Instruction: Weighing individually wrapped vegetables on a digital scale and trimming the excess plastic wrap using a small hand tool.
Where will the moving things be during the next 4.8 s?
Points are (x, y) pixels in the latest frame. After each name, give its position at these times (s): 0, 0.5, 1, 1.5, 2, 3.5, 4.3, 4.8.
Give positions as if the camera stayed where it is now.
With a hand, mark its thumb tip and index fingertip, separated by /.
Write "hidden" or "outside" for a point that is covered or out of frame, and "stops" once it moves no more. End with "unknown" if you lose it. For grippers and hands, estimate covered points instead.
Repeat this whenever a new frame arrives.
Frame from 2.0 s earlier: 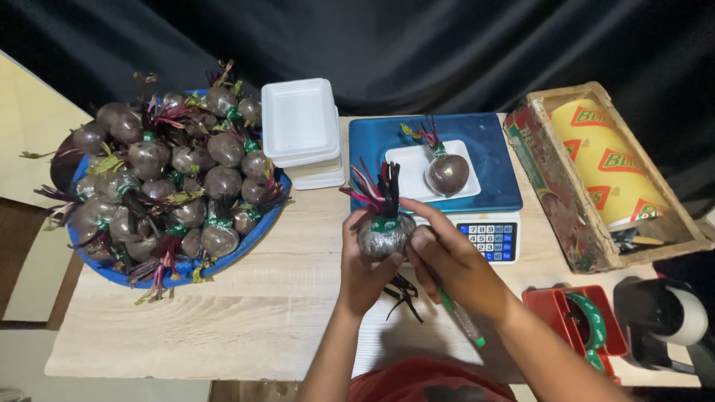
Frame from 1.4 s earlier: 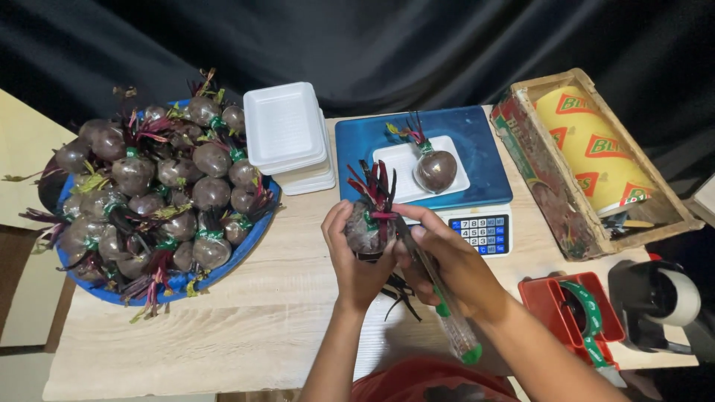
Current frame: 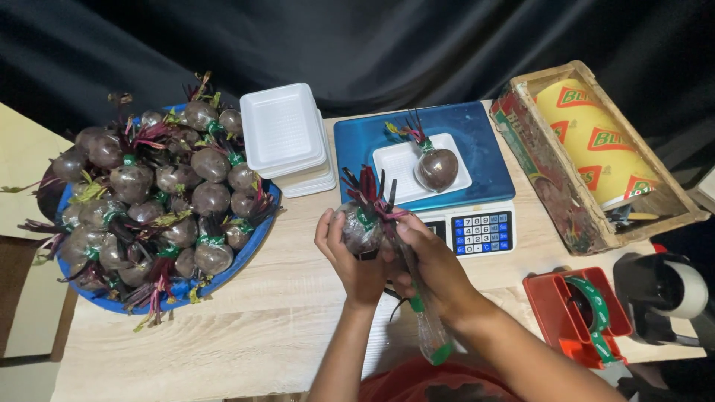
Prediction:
wrapped beet with dark red stems: (361, 228) (362, 235) (360, 244) (385, 248) (384, 252) (380, 257) (361, 259) (373, 250)
clear and green utility knife: (419, 304) (452, 291) (464, 346) (462, 309) (472, 301) hidden (463, 313) (441, 302)
left hand: (393, 230)/(342, 216) (391, 241)/(344, 220) (379, 256)/(341, 228) (412, 261)/(373, 222) (345, 242)/(386, 229) (357, 242)/(403, 253) (332, 242)/(366, 239) (350, 251)/(353, 225)
right hand: (399, 226)/(383, 209) (415, 221)/(410, 197) (415, 303)/(410, 287) (428, 247)/(404, 220) (434, 245)/(413, 216) (414, 226)/(401, 202) (421, 267)/(410, 245) (410, 233)/(392, 211)

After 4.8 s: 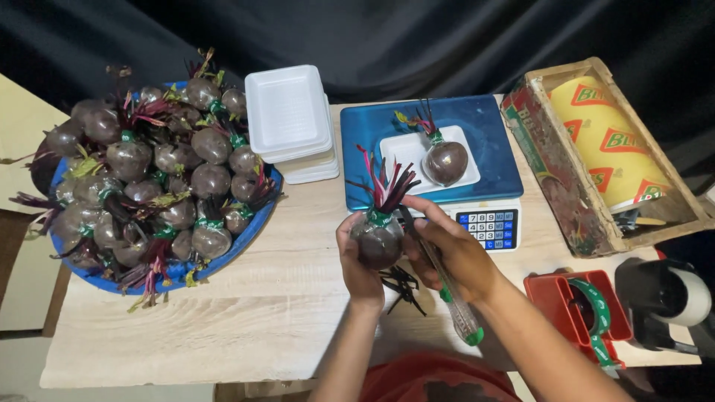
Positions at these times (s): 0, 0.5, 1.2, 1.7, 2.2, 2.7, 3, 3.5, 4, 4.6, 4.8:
wrapped beet with dark red stems: (378, 239) (373, 238) (378, 239) (383, 237) (381, 237) (383, 242) (387, 244) (357, 243) (356, 242) (384, 240) (383, 239)
clear and green utility knife: (447, 295) (456, 301) (452, 299) (459, 281) (462, 279) (475, 279) (460, 298) (443, 320) (463, 318) (452, 288) (455, 290)
left hand: (354, 238)/(358, 213) (350, 243)/(352, 213) (347, 237)/(362, 211) (353, 228)/(374, 209) (355, 220)/(379, 216) (360, 217)/(384, 225) (362, 224)/(392, 227) (340, 228)/(371, 229) (337, 225)/(370, 226) (356, 224)/(375, 214) (353, 226)/(370, 208)
right hand: (419, 223)/(401, 199) (427, 223)/(398, 204) (421, 226)/(402, 204) (420, 224)/(409, 193) (423, 230)/(401, 200) (420, 225)/(401, 203) (414, 218)/(399, 200) (403, 280)/(399, 278) (419, 280)/(412, 273) (417, 227)/(400, 201) (419, 224)/(400, 202)

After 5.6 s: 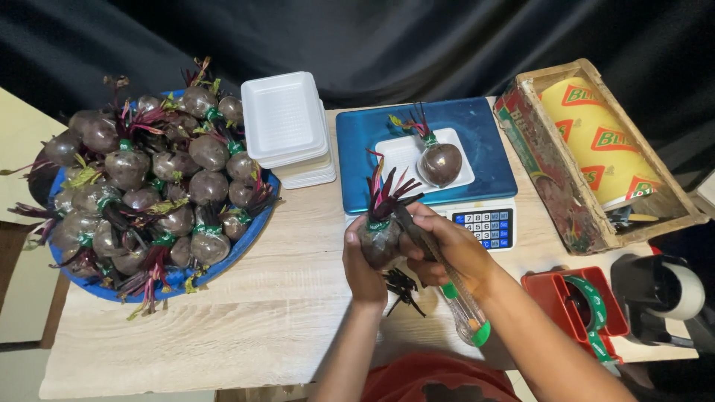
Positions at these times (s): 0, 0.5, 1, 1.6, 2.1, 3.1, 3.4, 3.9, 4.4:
wrapped beet with dark red stems: (380, 240) (377, 236) (372, 247) (363, 256) (380, 264) (373, 240) (368, 224) (397, 167) (395, 166)
clear and green utility knife: (451, 293) (432, 286) (451, 284) (456, 317) (454, 295) (464, 301) (450, 330) (441, 286) (462, 301)
left hand: (350, 231)/(366, 211) (349, 233)/(360, 213) (334, 225)/(381, 226) (339, 231)/(391, 229) (355, 231)/(384, 223) (378, 232)/(363, 213) (342, 204)/(359, 199) (414, 160)/(380, 155) (416, 157)/(377, 156)
right hand: (415, 219)/(395, 207) (405, 217)/(393, 204) (429, 224)/(418, 207) (418, 269)/(409, 262) (420, 244)/(399, 195) (437, 244)/(418, 239) (411, 285)/(416, 271) (439, 292)/(436, 265) (443, 255)/(442, 231)

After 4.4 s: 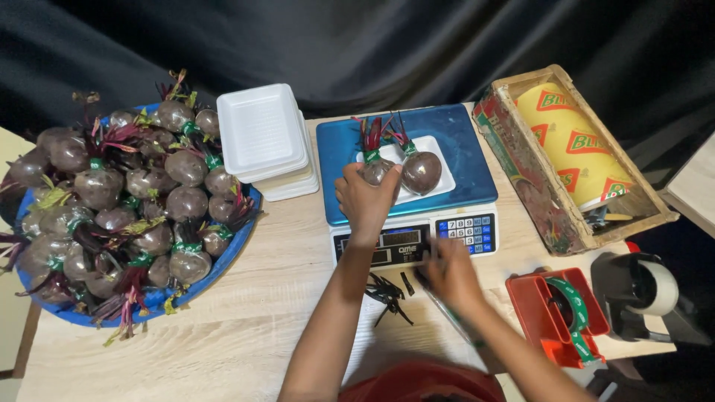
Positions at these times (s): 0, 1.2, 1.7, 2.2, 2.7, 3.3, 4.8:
clear and green utility knife: (449, 313) (449, 313) (449, 313) (445, 303) (453, 303) (443, 337) (457, 301)
left hand: (399, 167)/(361, 167) (410, 179)/(367, 154) (256, 303)/(251, 297) (279, 313)/(279, 306) (307, 304)/(308, 298) (407, 290)/(405, 290) (366, 289)/(358, 303)
right hand: (430, 264)/(428, 239) (411, 180)/(451, 138) (537, 230)/(567, 204) (442, 310)/(455, 269) (456, 316)/(454, 282) (445, 325)/(427, 314) (456, 311)/(457, 281)

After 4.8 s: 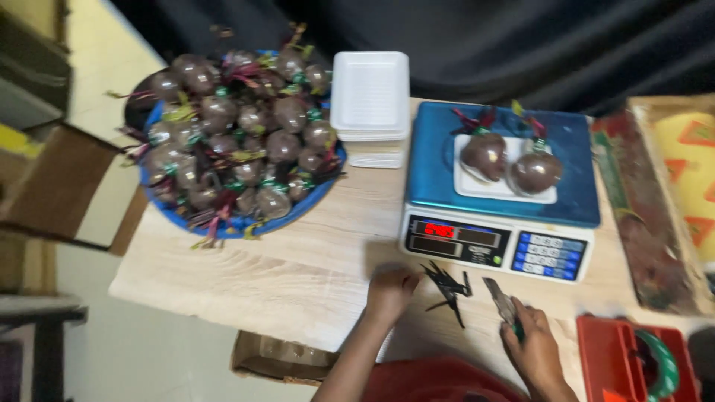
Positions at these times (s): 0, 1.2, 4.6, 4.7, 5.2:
left hand: (421, 275)/(408, 285) (254, 291)/(282, 255) (221, 194)/(197, 197) (228, 191)/(197, 198) (220, 213)/(191, 208)
right hand: (504, 326)/(513, 297) (374, 305)/(371, 276) (491, 244)/(473, 226) (487, 247)/(469, 229) (485, 253)/(465, 236)

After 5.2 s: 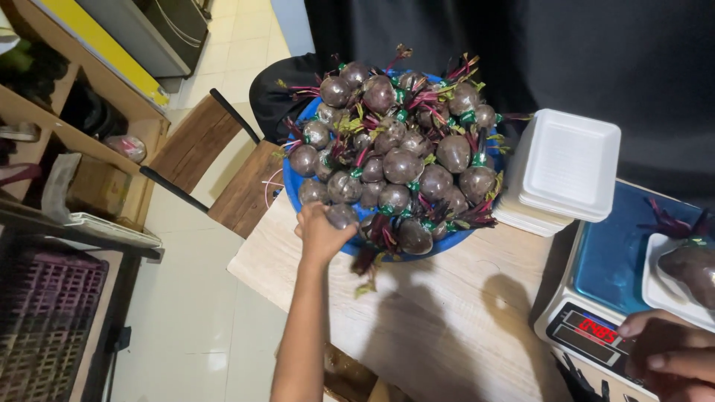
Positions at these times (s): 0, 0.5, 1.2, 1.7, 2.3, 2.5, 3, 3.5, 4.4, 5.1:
wrapped beet with short leafy stems: outside outside outside outside outside outside outside outside outside (498, 345)
wrapped beet with a long leaf-tipped stem: (341, 218) (344, 234) (519, 301) (627, 350) (690, 339) outside outside outside stops
left hand: (357, 226)/(326, 211) (360, 255)/(333, 221) (512, 338)/(518, 280) (650, 388)/(612, 311) outside/(694, 307) outside outside outside outside/(527, 375) (520, 354)/(483, 338)
right hand: (650, 368)/(624, 338) (639, 366)/(611, 347) (528, 319)/(522, 265) (692, 386)/(664, 339) (700, 305)/outside outside outside outside outside/(587, 394) outside

